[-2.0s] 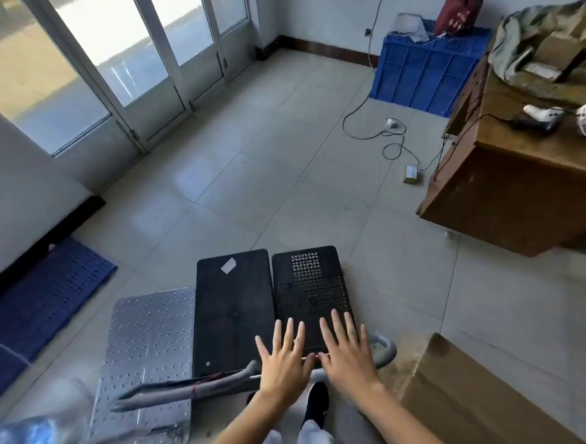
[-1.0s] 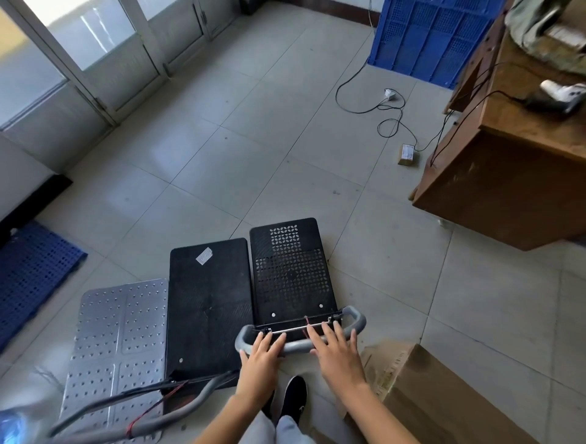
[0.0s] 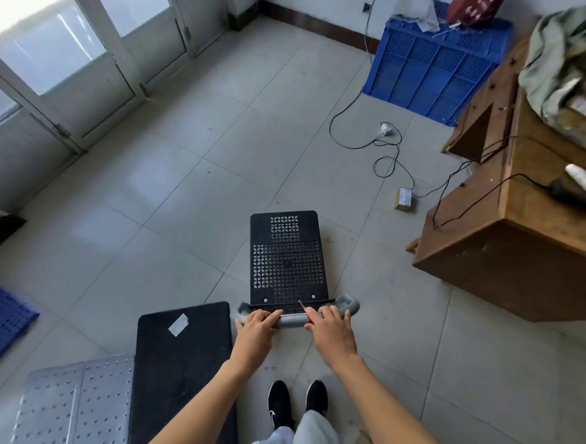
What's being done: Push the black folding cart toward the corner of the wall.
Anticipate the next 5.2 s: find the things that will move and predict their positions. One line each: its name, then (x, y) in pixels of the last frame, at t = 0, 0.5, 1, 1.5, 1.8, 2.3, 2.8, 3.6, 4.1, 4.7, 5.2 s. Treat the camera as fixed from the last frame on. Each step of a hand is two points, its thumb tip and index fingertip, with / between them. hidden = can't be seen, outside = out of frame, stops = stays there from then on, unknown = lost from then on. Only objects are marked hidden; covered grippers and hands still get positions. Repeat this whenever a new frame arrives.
black perforated folding cart: (287, 263) (290, 202) (278, 149) (282, 101) (287, 76) (292, 36) (316, 7) outside outside outside outside
left hand: (268, 335)/(278, 313) (270, 245)/(275, 227) (264, 184)/(270, 170) (259, 114)/(264, 108) (266, 79)/(270, 77) (273, 37)/(278, 37) (295, 6)/(301, 6) outside outside outside outside
right hand: (306, 327)/(308, 310) (298, 237)/(301, 226) (283, 175)/(287, 163) (275, 113)/(281, 105) (280, 83)/(286, 79) (286, 44)/(292, 40) (306, 13)/(313, 12) outside outside outside outside

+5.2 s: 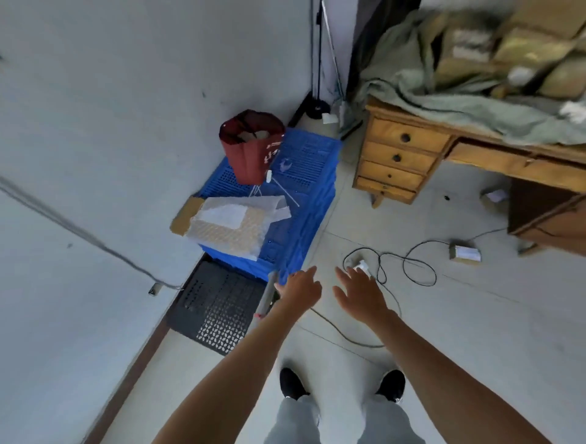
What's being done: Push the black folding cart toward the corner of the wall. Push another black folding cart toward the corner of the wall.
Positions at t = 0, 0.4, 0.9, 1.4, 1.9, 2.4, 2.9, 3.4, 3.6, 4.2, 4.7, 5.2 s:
left hand: (315, 283)/(313, 269) (535, 312)/(530, 295) outside outside outside outside outside unknown
right hand: (335, 286)/(339, 269) (575, 343)/(582, 325) outside outside outside outside outside outside outside outside outside outside

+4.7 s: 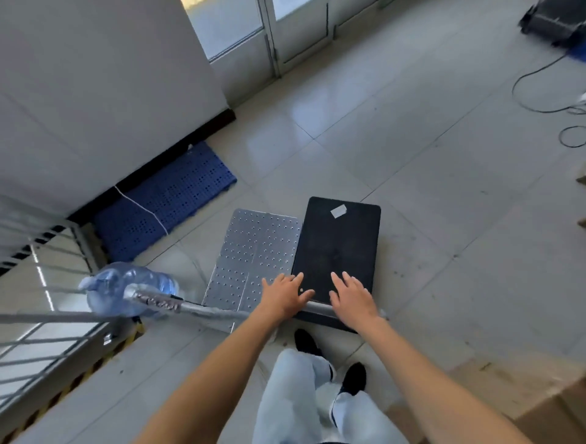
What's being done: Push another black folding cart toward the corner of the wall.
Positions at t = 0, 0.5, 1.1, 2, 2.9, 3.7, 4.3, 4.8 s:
black folding cart with white sticker: (337, 256) (336, 256) (344, 222) (368, 171) (394, 121) (429, 83) (453, 55) (469, 35)
left hand: (312, 292)/(301, 275) (304, 293)/(296, 295) (323, 226)/(321, 228) (336, 130)/(347, 125) (380, 39)/(387, 35) outside outside outside
right hand: (330, 293)/(334, 274) (341, 306)/(343, 290) (358, 234)/(359, 225) (376, 138)/(380, 131) (402, 63)/(409, 55) (446, 7)/outside outside outside

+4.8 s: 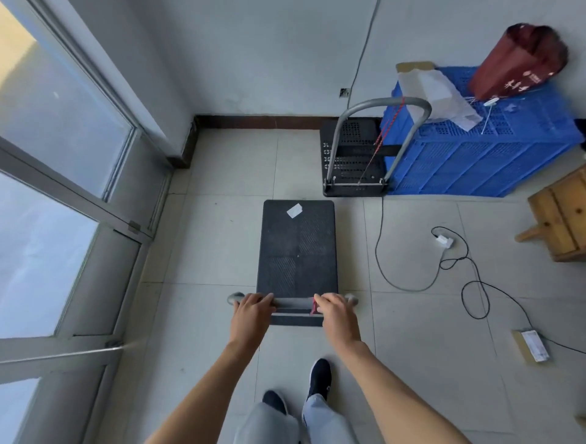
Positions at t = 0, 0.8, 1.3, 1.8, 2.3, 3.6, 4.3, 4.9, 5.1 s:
black folding cart with white sticker: (298, 256) (266, 201) (268, 230) (252, 248) (239, 201) (266, 85) (279, 78) (280, 78) (299, 161)
left hand: (270, 311)/(270, 303) (229, 265)/(235, 251) (239, 290)/(244, 283) (222, 315)/(225, 307) (217, 243)/(220, 238) (250, 113)/(253, 109) (259, 107)/(262, 100) (258, 102)/(263, 99) (267, 93)/(268, 87)
right hand: (334, 317)/(320, 311) (285, 272)/(275, 255) (302, 291)/(289, 281) (283, 307)/(273, 299) (272, 251)/(262, 240) (292, 116)/(286, 107) (306, 110)/(296, 101) (293, 101)/(294, 94) (297, 92)/(299, 83)

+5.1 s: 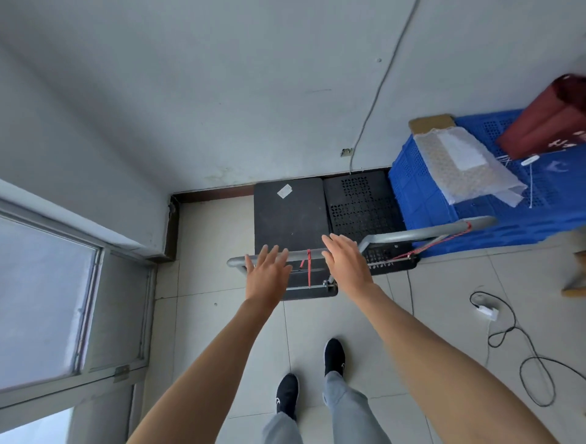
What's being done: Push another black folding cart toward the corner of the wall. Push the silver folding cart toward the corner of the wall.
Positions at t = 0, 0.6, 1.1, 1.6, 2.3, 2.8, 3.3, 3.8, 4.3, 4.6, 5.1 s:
left hand: (286, 265)/(284, 248) (402, 356)/(405, 323) outside unknown
right hand: (329, 257)/(328, 242) (475, 396)/(484, 371) outside unknown

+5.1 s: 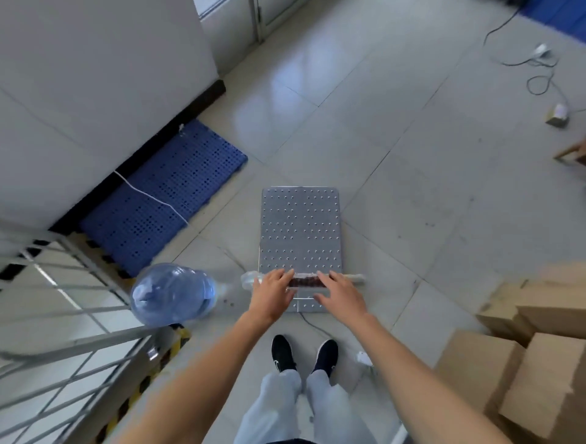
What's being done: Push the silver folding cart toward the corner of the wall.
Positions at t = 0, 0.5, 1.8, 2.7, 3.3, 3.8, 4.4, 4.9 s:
silver folding cart: (300, 245) (301, 237) (298, 95) (320, 3) outside outside outside outside
left hand: (292, 291)/(292, 272) (290, 281)/(293, 266) (273, 116)/(283, 111) (300, 19)/(306, 19) outside outside outside outside
right hand: (315, 294)/(319, 271) (319, 280)/(317, 265) (303, 121)/(302, 114) (330, 21)/(322, 20) outside outside outside outside

